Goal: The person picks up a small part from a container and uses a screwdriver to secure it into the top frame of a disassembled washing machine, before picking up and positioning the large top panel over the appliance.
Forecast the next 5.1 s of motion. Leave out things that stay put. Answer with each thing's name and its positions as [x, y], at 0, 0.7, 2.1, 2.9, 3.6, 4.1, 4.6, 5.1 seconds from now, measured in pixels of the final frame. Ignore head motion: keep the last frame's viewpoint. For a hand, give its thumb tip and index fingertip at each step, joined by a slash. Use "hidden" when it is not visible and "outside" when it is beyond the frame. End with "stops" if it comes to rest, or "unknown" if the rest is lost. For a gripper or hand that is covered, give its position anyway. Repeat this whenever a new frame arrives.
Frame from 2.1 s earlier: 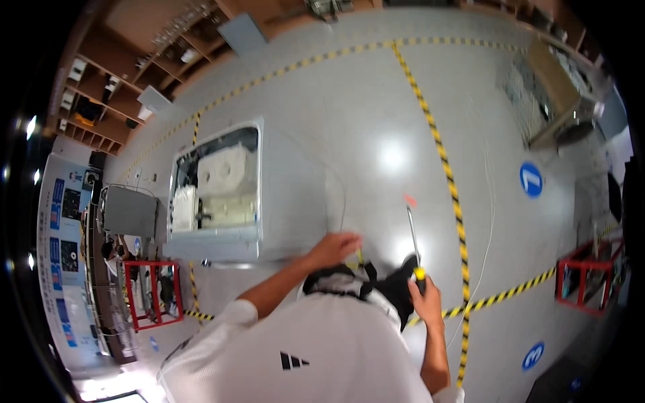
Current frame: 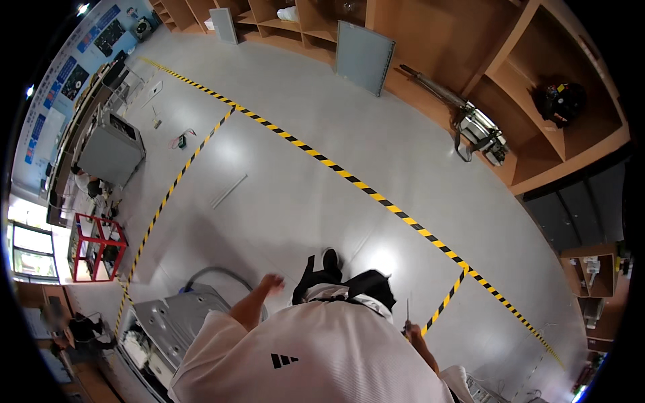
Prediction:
yellow and black screwdriver: [408, 320] [455, 149] hidden [470, 77] [442, 72] [356, 70] [295, 91] [229, 103]
large gray washing machine top panel: [364, 56] [364, 56] [361, 58] [348, 69] [340, 59] [301, 40] [267, 115] [240, 159]
left hand: [288, 278]/[287, 283] [328, 101]/[328, 107] [386, 47]/[380, 52] [363, 63]/[360, 69] [340, 33]/[333, 39] outside/[288, 11] outside/[308, 4] [310, 116]/[311, 140]
right hand: [410, 321]/[406, 330] [450, 152]/[448, 158] [480, 101]/[487, 100] [465, 79]/[471, 81] [441, 76]/[443, 77] [356, 73]/[356, 78] [290, 95]/[295, 93] [226, 106]/[228, 110]

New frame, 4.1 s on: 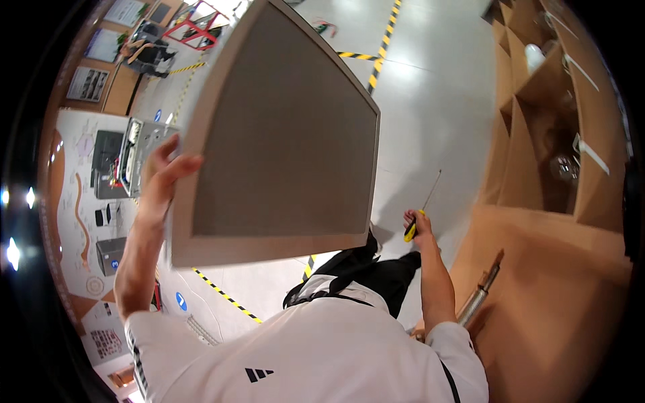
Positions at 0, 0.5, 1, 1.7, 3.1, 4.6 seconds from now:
yellow and black screwdriver: [422, 209] [304, 148] [263, 83] [195, 89] [166, 94] [141, 109]
large gray washing machine top panel: [282, 141] [143, 153] [150, 129] [149, 159] [118, 167] [111, 159]
left hand: [193, 161]/[187, 138] [106, 244]/[107, 225] [131, 236]/[139, 235] [170, 235]/[183, 237] [145, 220]/[150, 214] [126, 188]/[131, 195]
right hand: [411, 211]/[407, 210] [296, 145]/[298, 150] [256, 85]/[255, 90] [190, 95]/[195, 95] [163, 93]/[164, 97] [137, 113]/[142, 111]

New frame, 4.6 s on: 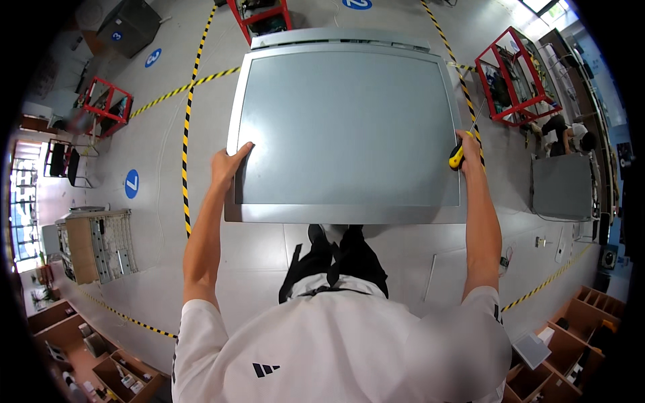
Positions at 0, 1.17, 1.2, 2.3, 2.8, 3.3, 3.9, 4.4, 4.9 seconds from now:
yellow and black screwdriver: [465, 144] [456, 122] [457, 122] [485, 176] [479, 180] [462, 196] [457, 189] [439, 217] [391, 286]
large gray washing machine top panel: [346, 131] [338, 118] [337, 117] [333, 120] [334, 116] [338, 114] [351, 120] [340, 110] [346, 111]
left hand: [249, 145]/[237, 155] [259, 134]/[251, 141] [259, 134]/[251, 140] [254, 200]/[258, 189] [264, 191]/[255, 177] [254, 181]/[251, 174] [243, 179]/[244, 177] [235, 180]/[232, 177] [251, 178]/[242, 171]
right hand: [457, 130]/[456, 135] [446, 121]/[447, 125] [446, 121]/[447, 125] [477, 163]/[473, 170] [467, 169]/[460, 175] [461, 181]/[458, 180] [449, 180]/[449, 180] [434, 205]/[427, 206] [383, 282]/[381, 287]

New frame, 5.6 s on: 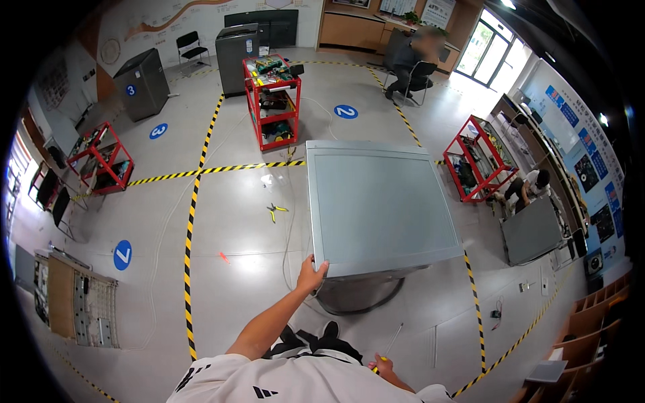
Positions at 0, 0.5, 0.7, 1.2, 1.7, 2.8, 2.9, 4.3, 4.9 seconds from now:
yellow and black screwdriver: [386, 355] [375, 344] [378, 343] [387, 342] [460, 294] [462, 218] [461, 218] [349, 271] [287, 316]
large gray washing machine top panel: [381, 210] [381, 210] [382, 209] [380, 208] [376, 206] [375, 215] [375, 216] [191, 329] [204, 397]
left hand: [325, 262]/[311, 254] [323, 261]/[312, 254] [323, 261]/[311, 254] [323, 262]/[309, 254] [327, 260]/[312, 254] [321, 212]/[309, 211] [321, 212]/[309, 211] [56, 311]/[57, 290] [101, 360]/[89, 334]
right hand: [375, 353]/[376, 359] [364, 346]/[366, 351] [367, 344]/[370, 347] [377, 341]/[375, 348] [451, 291]/[449, 293] [453, 220]/[454, 222] [454, 220]/[454, 222] [335, 281]/[327, 270] [281, 324]/[275, 326]

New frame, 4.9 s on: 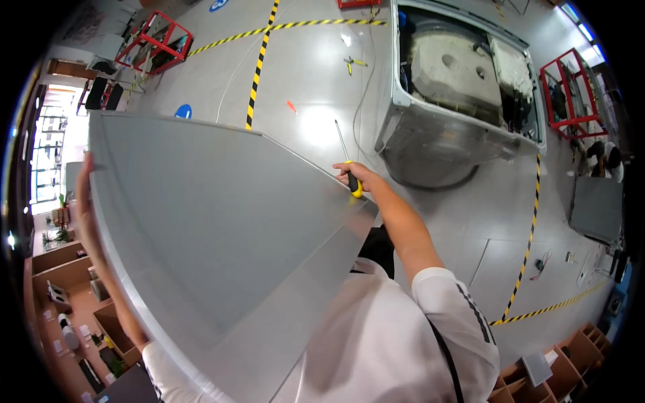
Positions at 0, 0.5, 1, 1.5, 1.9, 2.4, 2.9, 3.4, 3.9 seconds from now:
yellow and black screwdriver: [348, 161] [421, 228] [443, 254] [464, 283] [471, 297] [471, 304] [464, 304] [464, 301] [457, 305]
large gray washing machine top panel: [222, 242] [319, 209] [364, 199] [395, 197] [416, 193] [434, 178] [434, 166] stops
left hand: [98, 192]/[93, 166] [288, 192]/[298, 199] [354, 189]/[355, 195] [398, 192]/[399, 197] [421, 186]/[420, 189] [442, 172]/[442, 175] [444, 160]/[444, 160] [444, 154]/[443, 157] [439, 154]/[439, 158]
right hand: [338, 169]/[332, 171] [411, 235]/[408, 230] [434, 260]/[431, 253] [454, 286]/[452, 278] [459, 295]/[458, 292] [460, 306]/[457, 304] [455, 304]/[452, 302] [453, 304]/[450, 301] [446, 305]/[444, 303]

